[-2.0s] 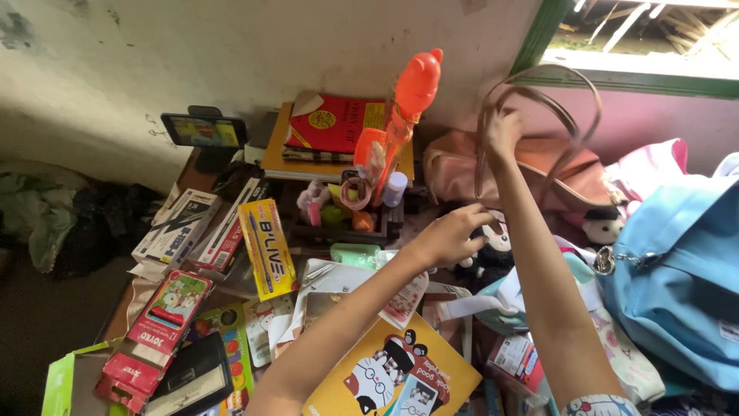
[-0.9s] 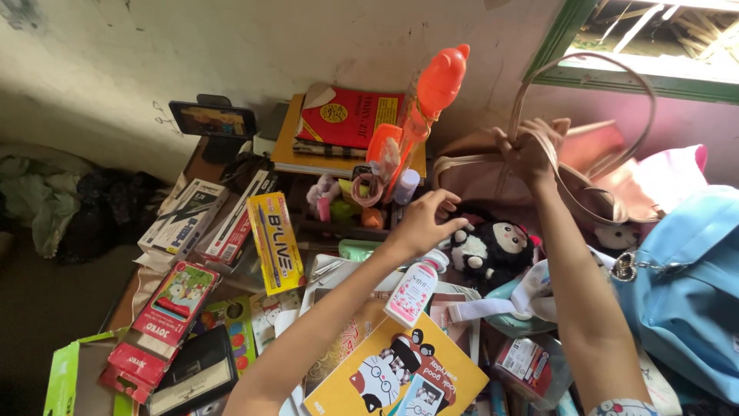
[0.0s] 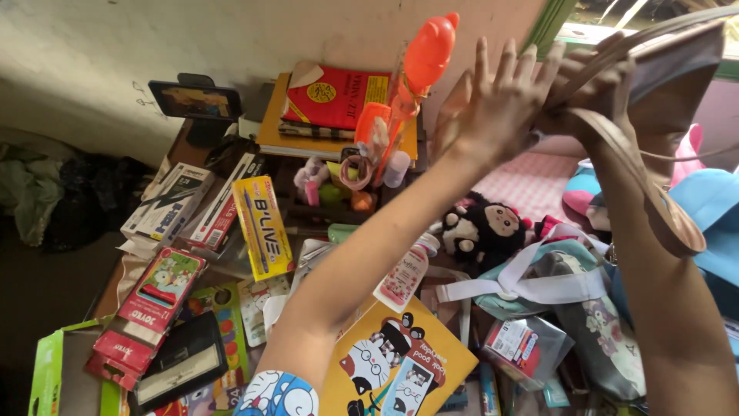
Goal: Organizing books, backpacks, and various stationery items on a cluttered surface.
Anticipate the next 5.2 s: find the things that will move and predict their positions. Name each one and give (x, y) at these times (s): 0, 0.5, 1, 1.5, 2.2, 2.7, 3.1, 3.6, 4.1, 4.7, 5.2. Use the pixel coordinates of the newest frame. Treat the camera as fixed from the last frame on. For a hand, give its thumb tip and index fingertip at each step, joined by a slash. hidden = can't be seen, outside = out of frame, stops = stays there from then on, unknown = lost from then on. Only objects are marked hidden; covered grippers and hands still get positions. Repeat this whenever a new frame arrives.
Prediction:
dusty pink leather handbag: (589, 104) (565, 119) (546, 114) (551, 124) (535, 102) (536, 96) (538, 140) (536, 153) (508, 132) (510, 136) (515, 137)
left hand: (533, 135)/(559, 41) (525, 144)/(539, 71) (534, 71)/(537, 67) (546, 96)/(576, 64) (602, 53)/(620, 42) (610, 22)/(618, 20) (500, 106)/(500, 108) (467, 133)/(481, 124) (448, 101)/(440, 105) (446, 110)/(445, 96) (453, 129)/(464, 103)
right hand: (543, 94)/(555, 83) (533, 105)/(570, 115) (545, 83)/(578, 92) (564, 66)/(579, 83) (527, 168)/(553, 123) (544, 130)/(564, 117) (605, 122)/(601, 127) (584, 141)/(584, 147) (585, 112)/(583, 102) (506, 130)/(509, 131) (501, 88)/(515, 85)

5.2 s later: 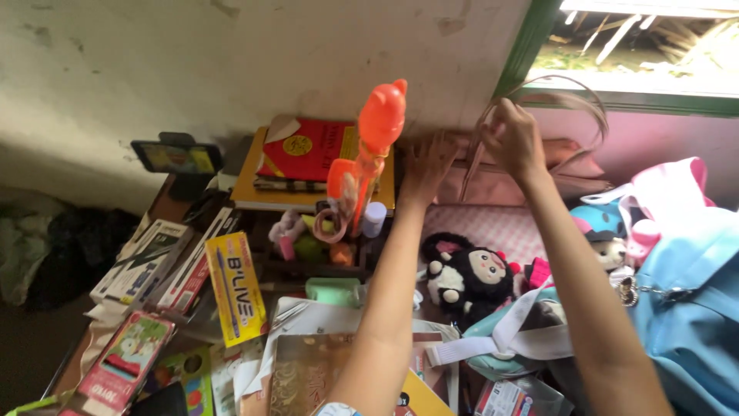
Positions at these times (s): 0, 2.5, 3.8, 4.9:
dusty pink leather handbag: (502, 170) (517, 175) (461, 151) (448, 144)
light blue backpack: (688, 306) (713, 99) (513, 204) (491, 199)
left hand: (442, 162)/(450, 138) (440, 175)/(480, 144) (457, 167)/(460, 140) (428, 144)/(431, 131)
right hand: (483, 124)/(496, 120) outside (534, 175)/(552, 127) (547, 164)/(547, 149)

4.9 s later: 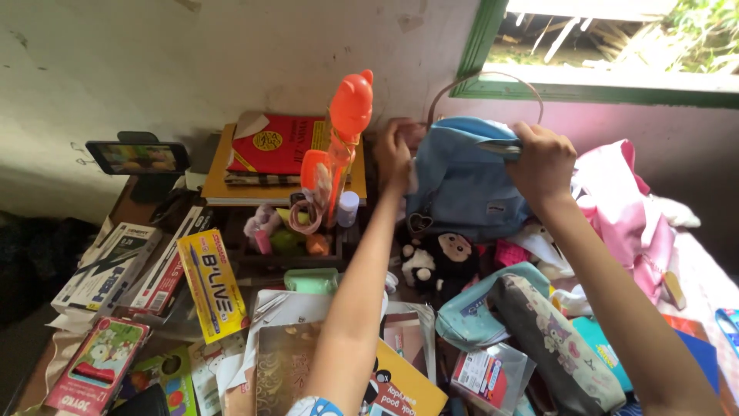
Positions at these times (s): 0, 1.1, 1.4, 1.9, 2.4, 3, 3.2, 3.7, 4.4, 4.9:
dusty pink leather handbag: (418, 134) (494, 138) stops
light blue backpack: (468, 179) (474, 144) (471, 148) (464, 153) (463, 152) (448, 183) (443, 178) (444, 176) (448, 173) (454, 173)
left hand: (400, 133)/(402, 121) (420, 115)/(444, 83) (458, 143)/(472, 106) (423, 176)/(457, 157) (419, 181)/(458, 156) (432, 185)/(463, 169) (434, 187)/(461, 168) (433, 191)/(450, 172) (441, 192)/(444, 172) (432, 196)/(451, 186)
right hand: (513, 148)/(512, 134) (431, 215)/(424, 184) (436, 220)/(426, 201) (495, 221)/(488, 204) (541, 172)/(549, 168) (465, 189)/(467, 187) (453, 179)/(460, 167) (443, 160)/(405, 116) (509, 93)/(543, 97) (522, 97)/(521, 121)

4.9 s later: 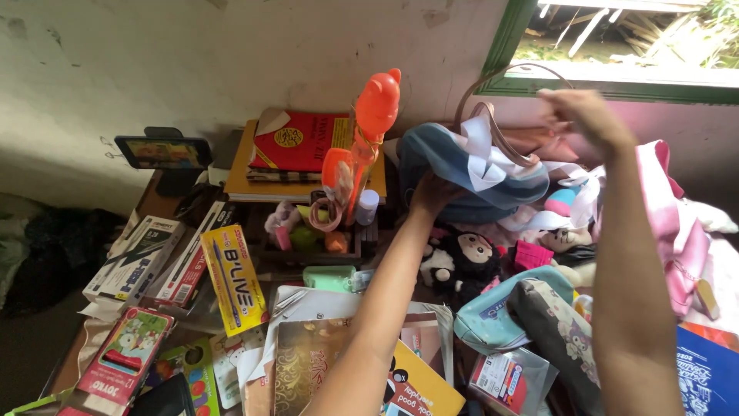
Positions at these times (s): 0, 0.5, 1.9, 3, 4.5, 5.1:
light blue backpack: (471, 173) (482, 150) (480, 155) (466, 173) stops
pink backpack with white straps: (664, 220) (664, 220) (664, 220) (664, 220) (718, 209) (679, 197)
black and white plush doll: (460, 261) (460, 261) (452, 261) (456, 345) (451, 406) (451, 406)
left hand: (448, 197)/(468, 187) (447, 184)/(482, 174) (458, 185)/(508, 150) (403, 252)/(399, 235) (390, 302)/(381, 278) (384, 297)/(376, 273)
right hand: (544, 96)/(542, 120) (549, 164)/(524, 128) (474, 282)/(452, 227) (503, 321)/(452, 261) (702, 249)/outside (721, 212)/(725, 211)

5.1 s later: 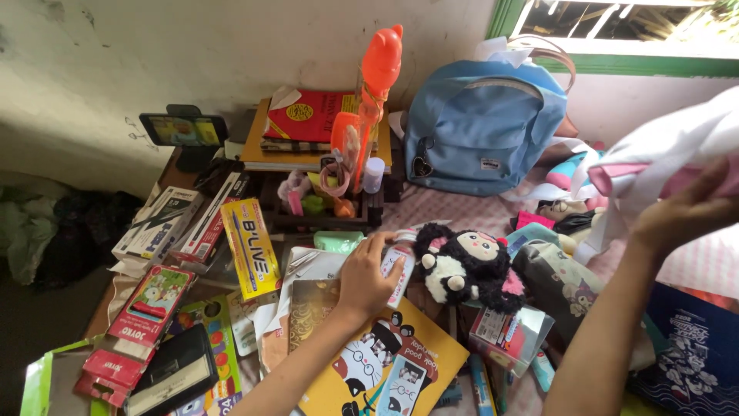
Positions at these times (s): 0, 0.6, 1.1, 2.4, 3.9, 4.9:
pink backpack with white straps: (681, 162) (640, 86) (565, 77) (517, 104) (480, 123) (469, 138)
left hand: (400, 258)/(391, 238) (574, 208)/(541, 129) (492, 47)/(474, 19) (455, 82)/(456, 55) (439, 160)/(442, 107) (433, 174)/(436, 127)
right hand: (722, 177)/(727, 177) (519, 179)/(542, 156) (509, 183)/(569, 127) (509, 174)/(510, 169) (473, 176)/(471, 153) (500, 165)/(503, 162)

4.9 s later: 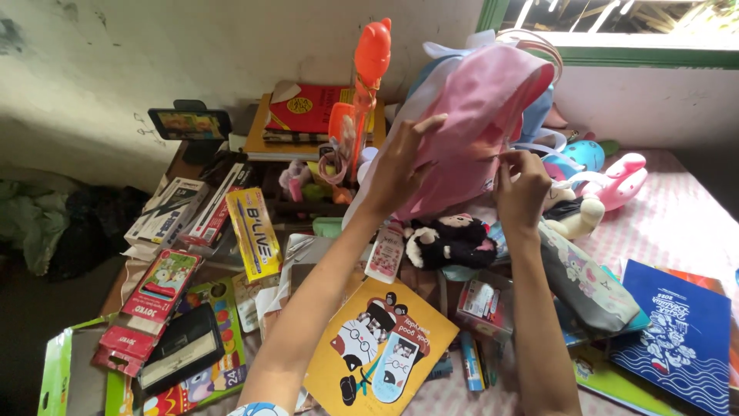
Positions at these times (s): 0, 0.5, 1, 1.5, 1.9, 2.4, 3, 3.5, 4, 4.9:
pink backpack with white straps: (473, 129) (468, 132) (472, 130) (503, 160) (520, 189) (529, 190) (525, 172) (498, 160) (493, 150) (494, 140)
left hand: (438, 166)/(441, 118) (450, 168)/(468, 120) (441, 145)/(473, 112) (479, 205)/(485, 181) (468, 199)/(509, 202) (479, 199)/(530, 204) (505, 188)/(542, 185) (472, 178)/(497, 139) (460, 177)/(485, 136) (473, 210)/(467, 129)
right hand: (502, 158)/(505, 155) (503, 161)/(499, 158) (470, 181)/(469, 160) (487, 253)/(451, 228) (497, 256)/(484, 236) (523, 261)/(521, 245) (474, 192)/(483, 165) (460, 190)/(462, 161) (446, 184)/(442, 151) (483, 201)/(479, 188)

